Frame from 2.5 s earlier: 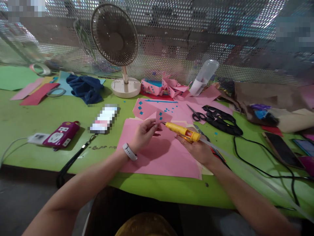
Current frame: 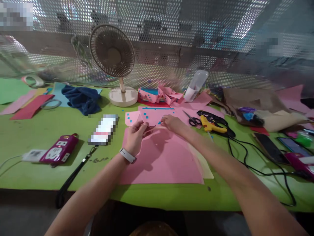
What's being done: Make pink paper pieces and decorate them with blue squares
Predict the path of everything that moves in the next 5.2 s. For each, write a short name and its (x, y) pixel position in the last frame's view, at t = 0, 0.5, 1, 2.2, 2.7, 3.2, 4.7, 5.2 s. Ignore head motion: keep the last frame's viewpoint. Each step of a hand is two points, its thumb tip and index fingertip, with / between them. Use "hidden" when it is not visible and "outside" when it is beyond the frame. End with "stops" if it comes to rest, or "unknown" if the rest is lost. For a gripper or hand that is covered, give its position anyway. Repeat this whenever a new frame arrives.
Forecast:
folded pink paper piece with blue squares: (141, 119) (141, 119) (142, 119) (150, 124) (153, 124) stops
left hand: (150, 123)/(148, 123) (151, 123)/(150, 123) (152, 124)/(150, 124) (159, 130)/(158, 129) (162, 133)/(161, 132) (163, 134)/(161, 133) (165, 136)/(161, 136) (165, 135)/(161, 139)
right hand: (161, 124)/(161, 123) (162, 123)/(162, 124) (162, 123)/(162, 124) (163, 130)/(163, 131) (165, 131)/(165, 133) (165, 132)/(164, 135) (169, 129)/(169, 126) (168, 130)/(168, 126)

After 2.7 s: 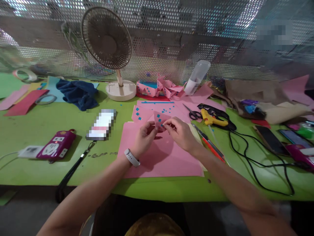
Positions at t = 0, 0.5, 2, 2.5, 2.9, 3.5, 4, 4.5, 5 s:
small blue paper square: (162, 125) (161, 126) (162, 128) (160, 126) (158, 126) (159, 129) (161, 127) (162, 131) (162, 131)
left hand: (162, 126)/(160, 125) (163, 127)/(160, 127) (164, 129)/(161, 129) (165, 128)/(160, 133) (164, 128)/(158, 135) (164, 128)/(160, 133) stops
right hand: (165, 125)/(164, 127) (164, 126)/(163, 128) (168, 122)/(169, 119) (168, 124)/(168, 120) (180, 118)/(174, 127) (167, 123)/(168, 122) (161, 131)/(166, 128) (164, 129)/(164, 127) (178, 118)/(179, 119)

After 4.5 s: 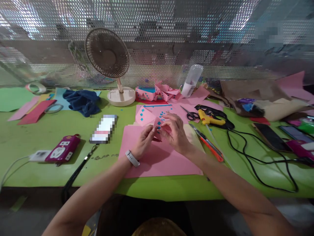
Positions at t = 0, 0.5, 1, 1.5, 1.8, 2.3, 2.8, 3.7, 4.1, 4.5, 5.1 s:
folded pink paper piece with blue squares: (152, 121) (152, 121) (152, 121) (153, 121) (153, 121) (153, 121) (161, 118) (155, 122) stops
small blue paper square: (158, 131) (159, 131) (158, 131) (159, 132) (160, 132) (159, 133) (168, 129) hidden hidden hidden hidden
left hand: (159, 128)/(159, 132) (158, 128)/(158, 133) (157, 127)/(159, 133) (159, 128)/(159, 134) (160, 129)/(159, 135) (160, 128)/(159, 136) (158, 129)/(161, 129) (154, 124)/(153, 128) (157, 127)/(157, 131) stops
right hand: (160, 129)/(161, 127) (172, 119)/(174, 120) (159, 129)/(164, 127) (168, 122)/(168, 126) (163, 125)/(166, 129) (178, 115)/(181, 123) (171, 118)/(171, 123) (167, 124)/(165, 123) (160, 131)/(159, 131) stops

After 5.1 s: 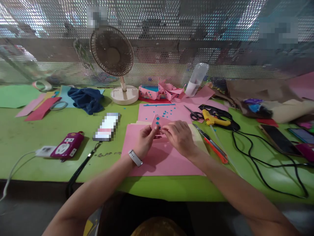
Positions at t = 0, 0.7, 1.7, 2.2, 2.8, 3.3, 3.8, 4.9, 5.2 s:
left hand: (161, 126)/(160, 131) (161, 126)/(159, 132) (160, 126)/(158, 130) (161, 127)/(158, 132) (162, 127)/(159, 132) (161, 127)/(159, 132) (159, 126)/(158, 130) (151, 119)/(152, 125) (150, 119)/(149, 125)
right hand: (162, 130)/(164, 130) (171, 122)/(171, 125) (164, 130)/(162, 131) (165, 130)/(161, 131) (165, 130)/(162, 132) (165, 130)/(163, 132) (171, 124)/(168, 125) (173, 121)/(174, 123) (177, 113)/(176, 115)

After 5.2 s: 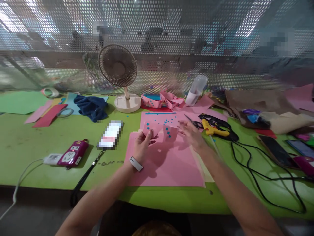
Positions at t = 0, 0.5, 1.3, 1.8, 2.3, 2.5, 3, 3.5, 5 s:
folded pink paper piece with blue squares: (159, 130) (161, 125) (160, 93) (158, 98) stops
pink paper sheet: (168, 161) (168, 161) (168, 161) (168, 161) (168, 161) (168, 161) (168, 161) (168, 161) (173, 174)
left hand: (153, 130)/(151, 135) (148, 129)/(150, 132) (156, 133)/(156, 134) (156, 134)/(157, 134) (177, 167)/(172, 144) (178, 171)/(169, 142) (177, 170)/(169, 143) (177, 170)/(168, 142) (154, 176)/(163, 170)
right hand: (178, 124)/(177, 125) (175, 125)/(178, 129) (168, 92)/(169, 95) (171, 98)/(172, 101) (176, 147)/(178, 133) (175, 155)/(177, 138) (180, 170)/(177, 150) (188, 188)/(181, 166) (209, 191)/(203, 190)

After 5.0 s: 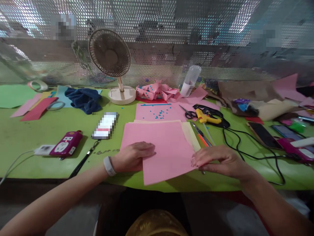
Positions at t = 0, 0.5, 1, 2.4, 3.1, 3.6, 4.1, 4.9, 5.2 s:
pink paper sheet: (167, 157) (167, 141) (167, 139) (161, 140) (161, 138) stops
left hand: (149, 161)/(158, 156) (145, 141)/(142, 141) (166, 172)/(169, 148) (165, 169)/(166, 146) (164, 168)/(167, 145) (164, 167)/(167, 146) (164, 168)/(167, 146) (164, 168)/(167, 147) (163, 176)/(168, 149)
right hand: (201, 168)/(195, 167) (175, 133)/(178, 137) (176, 129)/(175, 126) (170, 162)/(165, 143) (169, 161)/(165, 143) unknown

